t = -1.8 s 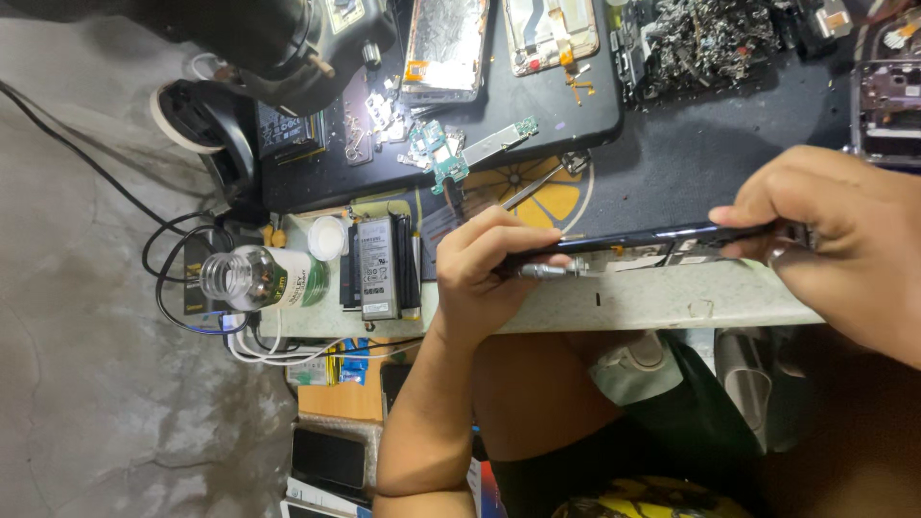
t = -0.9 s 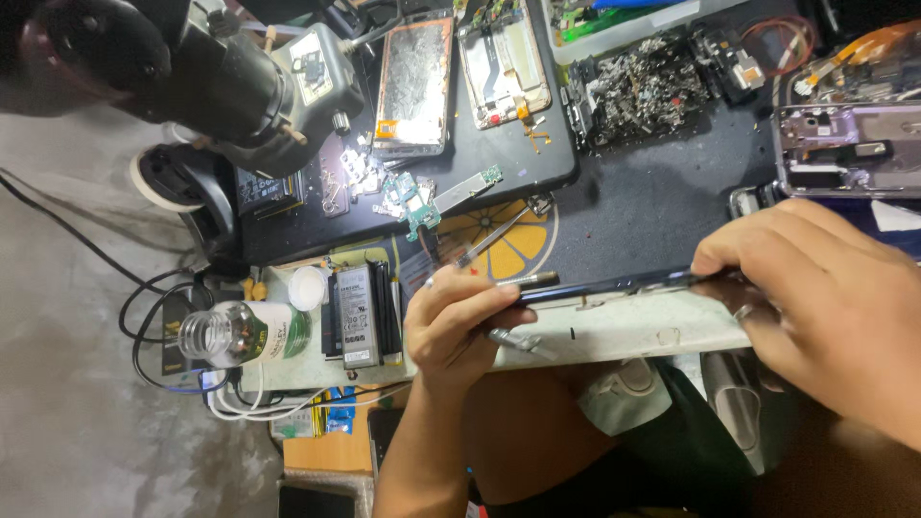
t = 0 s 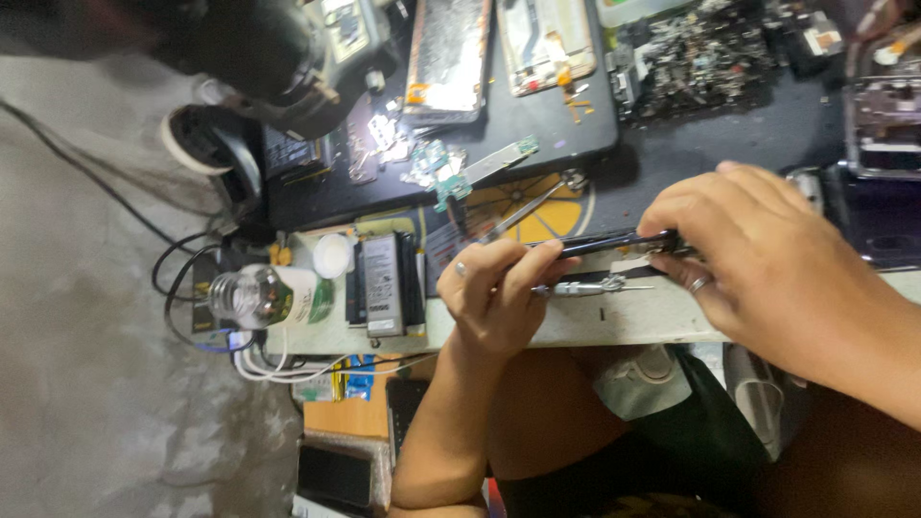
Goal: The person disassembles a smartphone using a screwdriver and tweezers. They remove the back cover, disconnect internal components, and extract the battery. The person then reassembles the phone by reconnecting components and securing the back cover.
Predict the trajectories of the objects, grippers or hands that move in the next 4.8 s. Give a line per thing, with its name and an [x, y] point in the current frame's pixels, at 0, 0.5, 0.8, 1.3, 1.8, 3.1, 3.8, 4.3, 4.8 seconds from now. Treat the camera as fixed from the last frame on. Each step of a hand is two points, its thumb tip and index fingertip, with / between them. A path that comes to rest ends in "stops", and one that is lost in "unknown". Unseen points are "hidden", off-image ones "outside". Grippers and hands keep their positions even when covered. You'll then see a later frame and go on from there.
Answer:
black smartphone without back cover: [604, 243] [592, 245] [620, 238] [632, 235] [643, 238] [692, 142] [685, 142] [685, 144] [670, 150]
silver precision screwdriver: [573, 288] [569, 287] [571, 284] [572, 281] [579, 291] [591, 40] [594, 98] [595, 100] [572, 105]
left hand: [565, 248]/[552, 241] [569, 251]/[550, 243] [556, 245]/[548, 241] [542, 249]/[547, 239] [577, 253]/[563, 234] [623, 119]/[629, 120] [661, 154]/[603, 54] [663, 154]/[609, 52] [645, 146]/[606, 71]
right hand: [673, 266]/[660, 222] [668, 250]/[670, 220] [720, 243]/[717, 206] [754, 229]/[738, 205] [741, 244]/[747, 206] [677, 178]/[688, 101] [690, 165]/[679, 104] [697, 172]/[690, 129] [687, 185]/[680, 151]

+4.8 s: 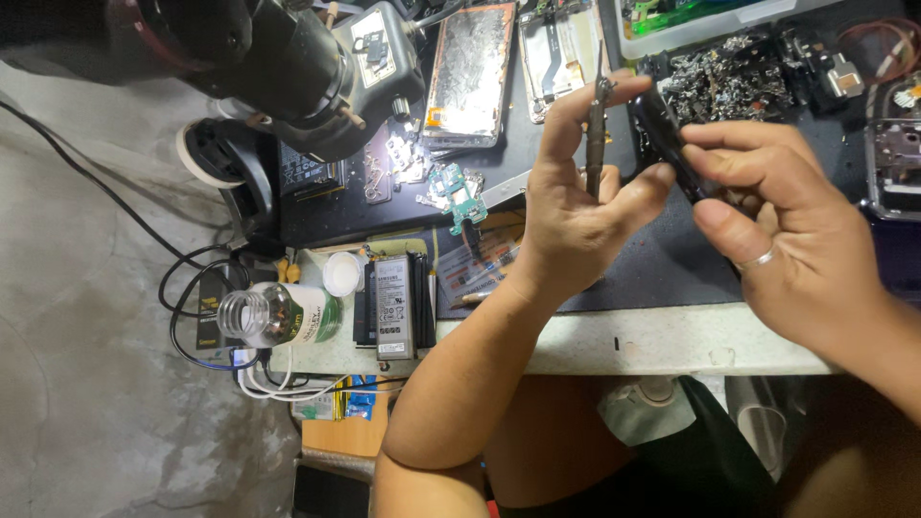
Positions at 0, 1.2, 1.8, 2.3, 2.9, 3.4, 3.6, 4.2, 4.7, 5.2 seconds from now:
black smartphone without back cover: [691, 180] [680, 210] [675, 212] [686, 230] [584, 282] [562, 276] [560, 278] [659, 260] [660, 261] [654, 270]
silver precision screwdriver: [596, 132] [575, 191] [574, 184] [565, 214] [495, 319] [549, 325] [544, 330] [561, 349] [566, 351] [554, 345]
left hand: [665, 174]/[631, 102] [638, 194]/[632, 173] [637, 200]/[629, 181] [657, 219]/[655, 183] [550, 298]/[555, 279] [525, 300]/[539, 275] [525, 304]/[540, 280] [530, 312]/[548, 279] [538, 317]/[551, 279] [529, 318]/[553, 279]
right hand: [707, 214]/[701, 181] [688, 225]/[704, 196] [686, 215]/[702, 208] [681, 234]/[699, 201] [613, 293]/[583, 263] [594, 285]/[564, 261] [595, 292]/[565, 266] [613, 308]/[574, 274] [615, 300]/[574, 275] [612, 294]/[575, 275]

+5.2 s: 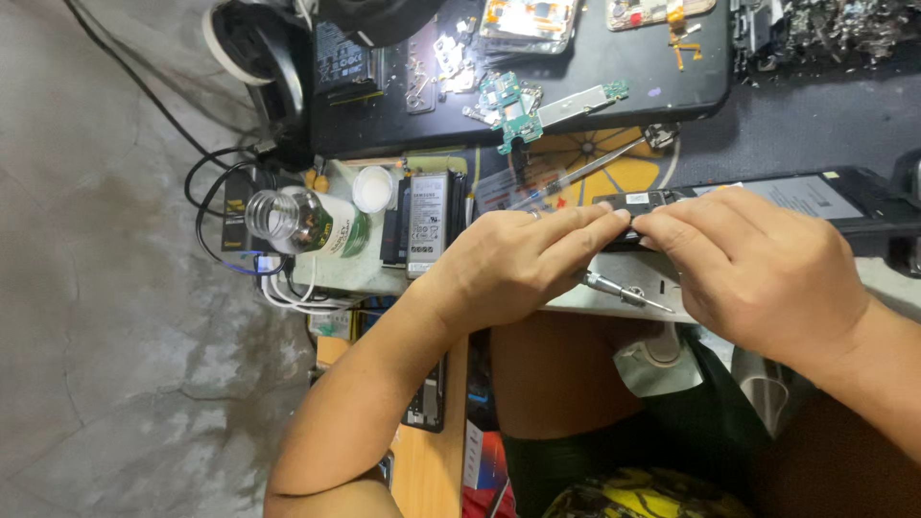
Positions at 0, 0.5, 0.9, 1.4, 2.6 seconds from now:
black smartphone without back cover: [748, 210] [736, 205] [716, 209] [717, 210] [750, 213]
silver precision screwdriver: [607, 286] [610, 293] [612, 317] [615, 326] [592, 283]
left hand: [580, 255]/[619, 212] [587, 255]/[614, 211] [587, 268]/[607, 226] [593, 277]/[610, 232] [606, 256]/[612, 224]
right hand: [686, 235]/[648, 210] [664, 244]/[643, 213] [658, 290]/[674, 217] [663, 286]/[669, 222] [665, 267]/[689, 212]

